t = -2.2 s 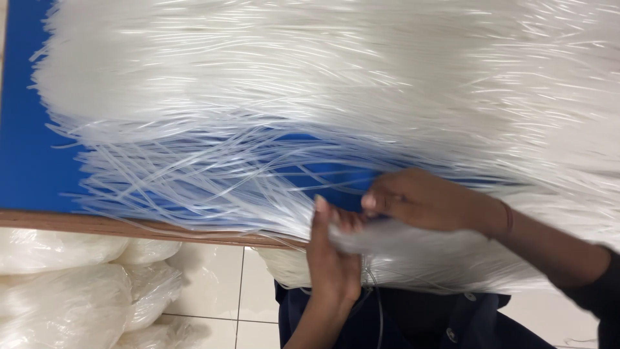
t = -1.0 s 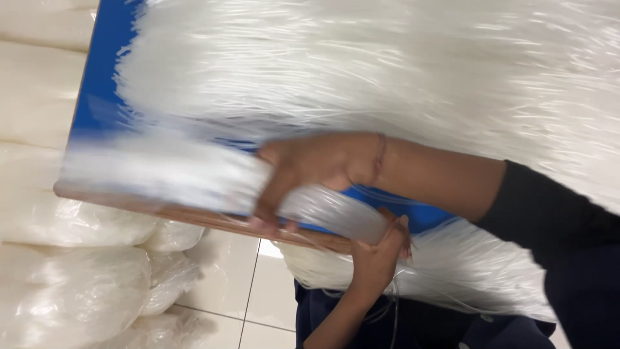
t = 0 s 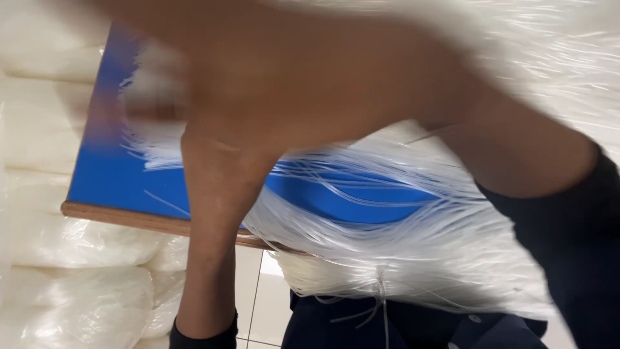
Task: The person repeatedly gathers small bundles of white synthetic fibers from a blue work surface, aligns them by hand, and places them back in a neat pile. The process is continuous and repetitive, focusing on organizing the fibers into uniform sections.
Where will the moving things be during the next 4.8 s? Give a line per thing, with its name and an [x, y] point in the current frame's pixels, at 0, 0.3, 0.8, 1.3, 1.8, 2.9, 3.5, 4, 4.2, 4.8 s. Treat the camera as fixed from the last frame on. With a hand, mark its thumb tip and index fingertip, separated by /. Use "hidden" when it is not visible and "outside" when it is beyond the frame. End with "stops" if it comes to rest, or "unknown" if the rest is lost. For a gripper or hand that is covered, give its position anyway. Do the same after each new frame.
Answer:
bundle of white fibers: [334, 240] [340, 237] [346, 239] [379, 221] [387, 224] [376, 222] [379, 213] [381, 204] [378, 201] [366, 210]
left hand: [281, 125]/[263, 126] [285, 120]/[266, 101] [31, 185]/[38, 208] [97, 150]/[100, 161] [343, 202]/[360, 198] [351, 197]/[357, 209] [369, 202]/[363, 194] [384, 228]/[394, 241] [375, 238]/[383, 250] [377, 255]/[375, 271]
right hand: [195, 160]/[162, 76] [143, 182]/[88, 11] [249, 268]/[223, 231] [401, 234]/[399, 219] [399, 246]/[396, 236] [478, 204]/[460, 177] [390, 245]/[394, 227] [385, 237]/[370, 204] [411, 246]/[393, 189] [391, 249]/[381, 232]

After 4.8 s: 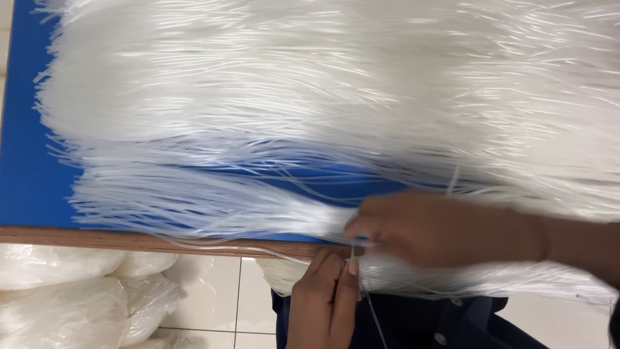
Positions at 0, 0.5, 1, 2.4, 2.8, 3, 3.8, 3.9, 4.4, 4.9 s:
single fiber tie strand: [353, 247] [355, 252] [356, 222] [354, 216] [349, 222] [359, 217] [339, 222] [343, 226] [344, 209] [345, 216]
left hand: [354, 264]/[354, 280] [355, 222]/[344, 234] [349, 195]/[322, 200] [349, 229]/[343, 221] [348, 228]/[359, 232] [358, 239]/[356, 228] [352, 237]/[362, 229] [351, 236]/[357, 226] [348, 229]/[345, 224] [345, 224]/[344, 219]
right hand: [369, 259]/[357, 239] [362, 287]/[350, 270] [371, 300]/[364, 288] [354, 223]/[353, 201] [377, 244]/[357, 228] [366, 202]/[359, 204] [366, 225]/[359, 221] [368, 226]/[369, 221] [353, 222]/[342, 210] [349, 220]/[354, 195]

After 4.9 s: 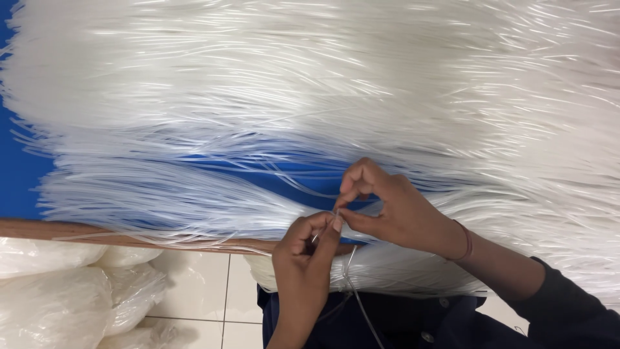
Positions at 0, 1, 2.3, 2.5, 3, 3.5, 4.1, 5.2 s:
single fiber tie strand: [335, 211] [338, 225] hidden hidden hidden hidden hidden hidden
left hand: [335, 220]/[334, 214] [333, 269]/[331, 265] [305, 209]/[320, 207] [306, 212]/[320, 207] [305, 209]/[322, 204] [303, 209]/[316, 206] [305, 208]/[319, 201] [303, 203]/[316, 202]
right hand: [339, 216]/[344, 189] [347, 202]/[354, 203] [367, 184]/[365, 182] [356, 215]/[357, 210] [355, 210]/[363, 202] [359, 191]/[366, 187] [367, 179]/[365, 177] [363, 185]/[364, 182]

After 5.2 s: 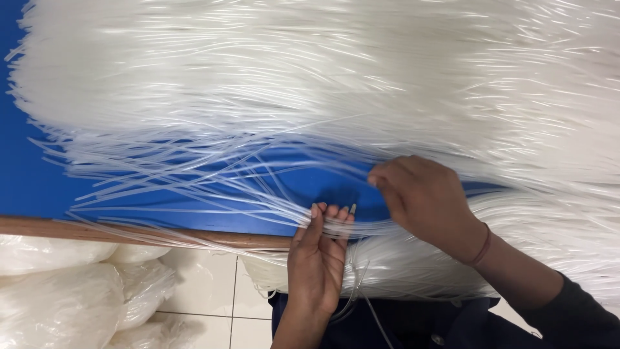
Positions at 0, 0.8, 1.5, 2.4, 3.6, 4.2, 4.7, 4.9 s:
right hand: [373, 186]/[374, 183] [362, 209]/[365, 203] [362, 206]/[366, 191] [363, 201]/[365, 189] [377, 183]/[374, 179] [364, 209]/[362, 202] [375, 199]/[369, 197] [368, 194]/[371, 169]

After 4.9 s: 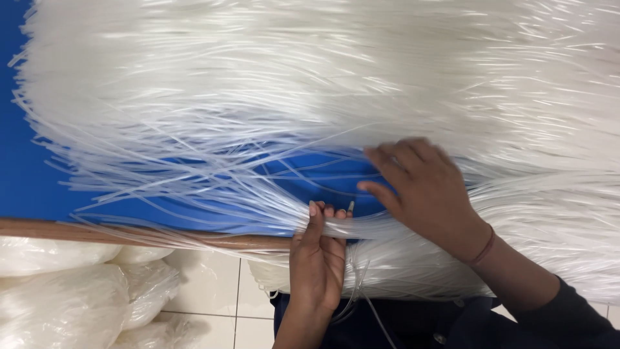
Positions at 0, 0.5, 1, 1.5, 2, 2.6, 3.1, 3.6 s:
right hand: [364, 196]/[366, 170] [360, 216]/[358, 214] [361, 213]/[365, 194] [361, 225]/[362, 222] [360, 215]/[362, 206] [368, 179]/[365, 174] [357, 207]/[359, 189] [360, 188]/[367, 185]

